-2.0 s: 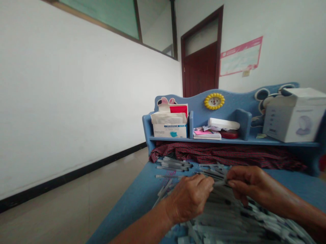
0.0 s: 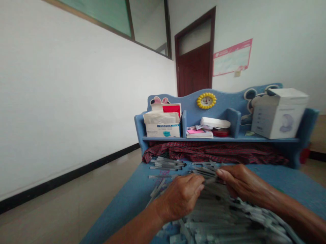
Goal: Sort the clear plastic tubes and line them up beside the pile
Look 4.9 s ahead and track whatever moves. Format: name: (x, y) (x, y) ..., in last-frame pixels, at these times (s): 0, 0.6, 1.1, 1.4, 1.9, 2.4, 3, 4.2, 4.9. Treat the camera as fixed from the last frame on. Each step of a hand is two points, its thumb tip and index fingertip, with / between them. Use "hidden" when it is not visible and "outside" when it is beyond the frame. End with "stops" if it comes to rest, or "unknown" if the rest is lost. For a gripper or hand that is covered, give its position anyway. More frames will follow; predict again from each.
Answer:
clear plastic pen tube: (210, 181) (209, 179) (210, 179) (207, 177) (182, 163) (187, 165) (200, 171) (224, 209) (227, 160)
left hand: (201, 188)/(205, 189) (201, 184)/(207, 183) (202, 185)/(207, 183) (199, 181)/(204, 180) (180, 166)/(183, 167) (185, 169)/(188, 168) (193, 176)/(198, 173) (205, 212)/(194, 218) (176, 191)/(173, 194)
right hand: (216, 174)/(227, 189) (217, 175)/(226, 185) (220, 176)/(220, 172) (223, 171)/(223, 168) (227, 161)/(226, 160) (230, 164)/(229, 166) (226, 156)/(229, 164) (250, 227)/(262, 237) (235, 166)/(242, 174)

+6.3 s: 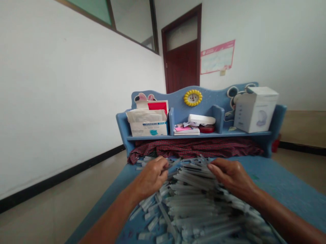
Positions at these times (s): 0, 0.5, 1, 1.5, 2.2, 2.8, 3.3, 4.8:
clear plastic pen tube: (173, 164) (195, 177) (194, 177) (195, 179) (195, 179) (170, 163) (174, 166) (196, 187)
left hand: (164, 172)/(166, 173) (185, 183)/(189, 185) (187, 182)/(189, 185) (188, 183)/(190, 186) (187, 184)/(189, 187) (167, 165)/(166, 170) (169, 168)/(168, 173) (185, 194)/(184, 201)
right hand: (210, 166)/(213, 176) (207, 171)/(217, 186) (205, 176)/(208, 180) (204, 177)/(209, 184) (208, 175)/(210, 171) (220, 155)/(224, 152) (219, 156)/(219, 157) (214, 193)/(218, 198)

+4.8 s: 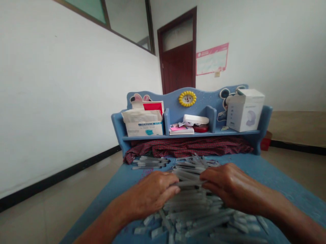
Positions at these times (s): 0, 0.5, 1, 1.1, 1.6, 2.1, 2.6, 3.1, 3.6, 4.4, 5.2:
clear plastic pen tube: (188, 183) (204, 179) (217, 175) (201, 162) (195, 158) hidden hidden hidden hidden hidden hidden
clear plastic pen tube: hidden hidden hidden hidden hidden hidden (175, 163) (192, 177) (193, 179) (191, 176) (191, 177)

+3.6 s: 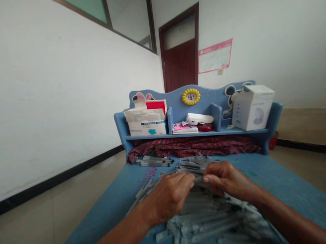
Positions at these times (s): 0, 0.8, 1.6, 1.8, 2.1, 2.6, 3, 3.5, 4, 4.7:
clear plastic pen tube: (199, 180) (197, 177) (197, 178) (197, 177) (197, 178) (197, 178) (171, 163) (174, 166) (177, 167) (184, 172)
left hand: (191, 187)/(194, 186) (191, 184)/(195, 184) (190, 184)/(195, 184) (191, 184)/(195, 183) (191, 185)/(196, 184) (190, 184)/(194, 183) (170, 166)/(172, 167) (171, 169)/(172, 172) (173, 171)/(173, 173) (180, 175)/(181, 177)
right hand: (202, 179)/(211, 187) (201, 179)/(203, 176) (201, 175)/(207, 182) (200, 180)/(201, 176) (202, 178)/(206, 180) (204, 175)/(206, 170) (215, 155)/(218, 153) (214, 158)/(214, 160) (216, 163)/(218, 169) (214, 156)/(215, 163)

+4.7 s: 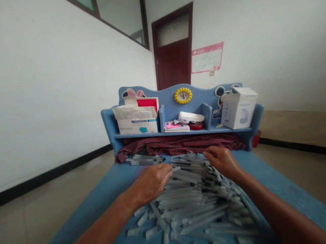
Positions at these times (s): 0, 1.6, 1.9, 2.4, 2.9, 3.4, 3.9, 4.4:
clear plastic pen tube: (174, 170) (217, 181) (192, 154) hidden hidden hidden hidden hidden
clear plastic pen tube: hidden hidden hidden hidden hidden hidden (169, 158) (186, 175)
left hand: (170, 174)/(172, 175) (133, 216)/(125, 231) (148, 186)/(146, 190) (146, 167)/(146, 170) (151, 163)/(151, 159) (151, 164)/(152, 159) (163, 161)/(168, 158) (180, 179)/(184, 176)
right hand: (204, 154)/(205, 160) (223, 188)/(230, 198) (196, 156)/(199, 159) (193, 157)/(198, 161) (200, 161)/(205, 169) (200, 162)/(204, 170) (196, 162)/(199, 169) (192, 172)/(201, 185)

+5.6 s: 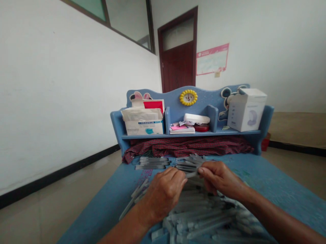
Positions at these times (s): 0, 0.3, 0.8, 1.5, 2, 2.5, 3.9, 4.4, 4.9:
clear plastic pen tube: (191, 175) (191, 175) (191, 175) (191, 177) (170, 163) (172, 164) (190, 183) (196, 230) (219, 176)
left hand: (185, 180)/(184, 185) (184, 179)/(184, 184) (185, 180)/(184, 185) (186, 182)/(185, 187) (166, 167)/(164, 171) (168, 168)/(166, 173) (195, 192)/(193, 199) (178, 236)/(174, 243) unknown
right hand: (198, 170)/(203, 183) (196, 173)/(198, 174) (196, 172)/(201, 180) (198, 173)/(200, 172) (212, 154)/(216, 151) (213, 156)/(212, 159) (198, 189)/(194, 192) unknown

